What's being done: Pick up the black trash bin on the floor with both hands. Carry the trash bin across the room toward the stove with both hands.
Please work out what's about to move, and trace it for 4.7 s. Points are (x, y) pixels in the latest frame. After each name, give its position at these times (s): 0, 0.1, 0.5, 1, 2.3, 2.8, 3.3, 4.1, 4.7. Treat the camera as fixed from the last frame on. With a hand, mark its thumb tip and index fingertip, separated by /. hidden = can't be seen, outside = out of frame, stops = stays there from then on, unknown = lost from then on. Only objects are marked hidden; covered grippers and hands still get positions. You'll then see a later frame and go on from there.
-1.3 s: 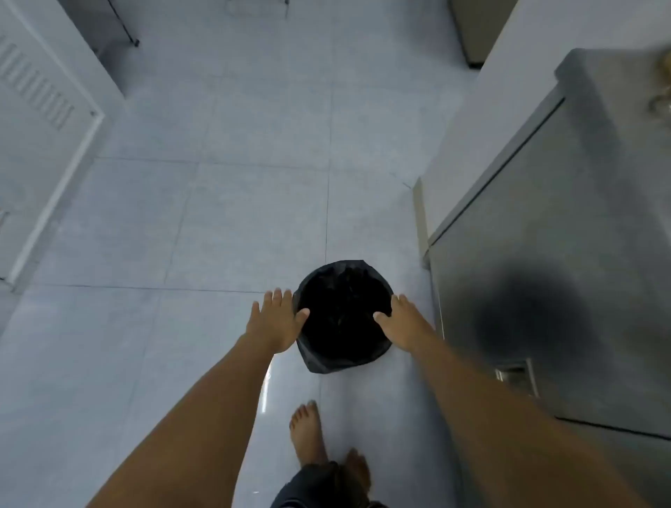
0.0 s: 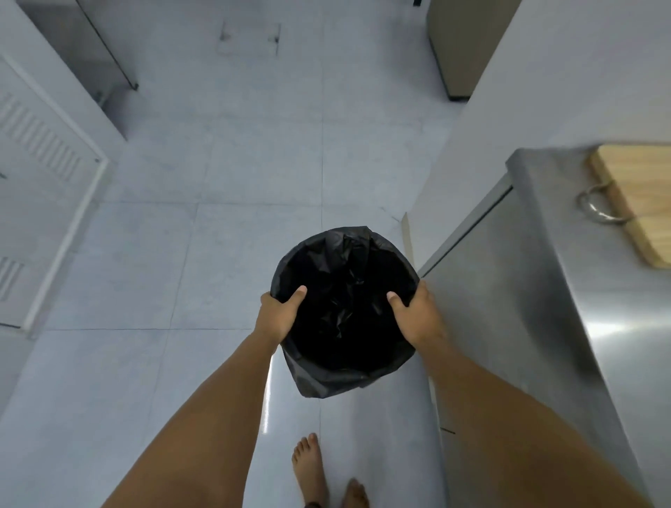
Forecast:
black trash bin with bag liner: (345, 309) (344, 295) (329, 222) (345, 117) outside outside outside outside outside
left hand: (304, 283)/(281, 291) (297, 264)/(275, 275) (275, 176)/(252, 196) (303, 65)/(282, 98) outside outside outside outside outside
right hand: (389, 290)/(415, 282) (390, 274)/(419, 266) (381, 189)/(412, 186) (391, 78)/(413, 89) outside outside outside outside outside

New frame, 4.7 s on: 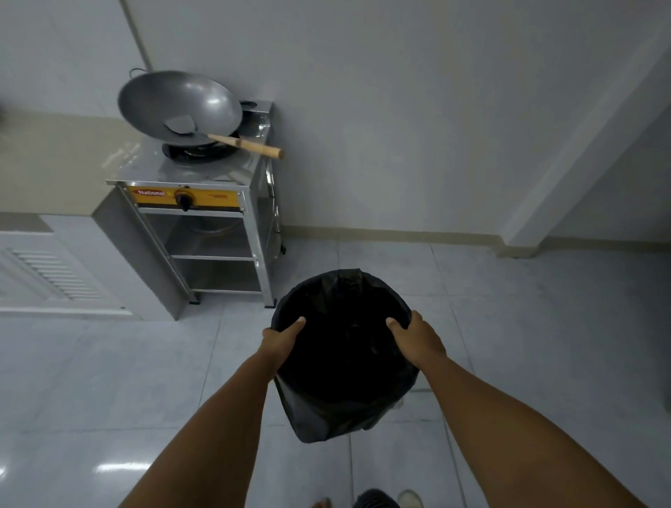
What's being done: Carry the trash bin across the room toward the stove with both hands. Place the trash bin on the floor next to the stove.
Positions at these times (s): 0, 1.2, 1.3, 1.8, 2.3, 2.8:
black trash bin with bag liner: (344, 349) (326, 265) (325, 267) (324, 266) (324, 255) (322, 235)
left hand: (304, 314)/(283, 327) (309, 255)/(299, 266) (308, 259)/(298, 268) (307, 268)/(296, 263) (307, 257)/(297, 253) (307, 237)/(296, 233)
right hand: (388, 315)/(406, 315) (342, 256)/(355, 255) (341, 258)/(354, 258) (341, 272)/(354, 265) (340, 260)/(353, 254) (338, 238)/(349, 232)

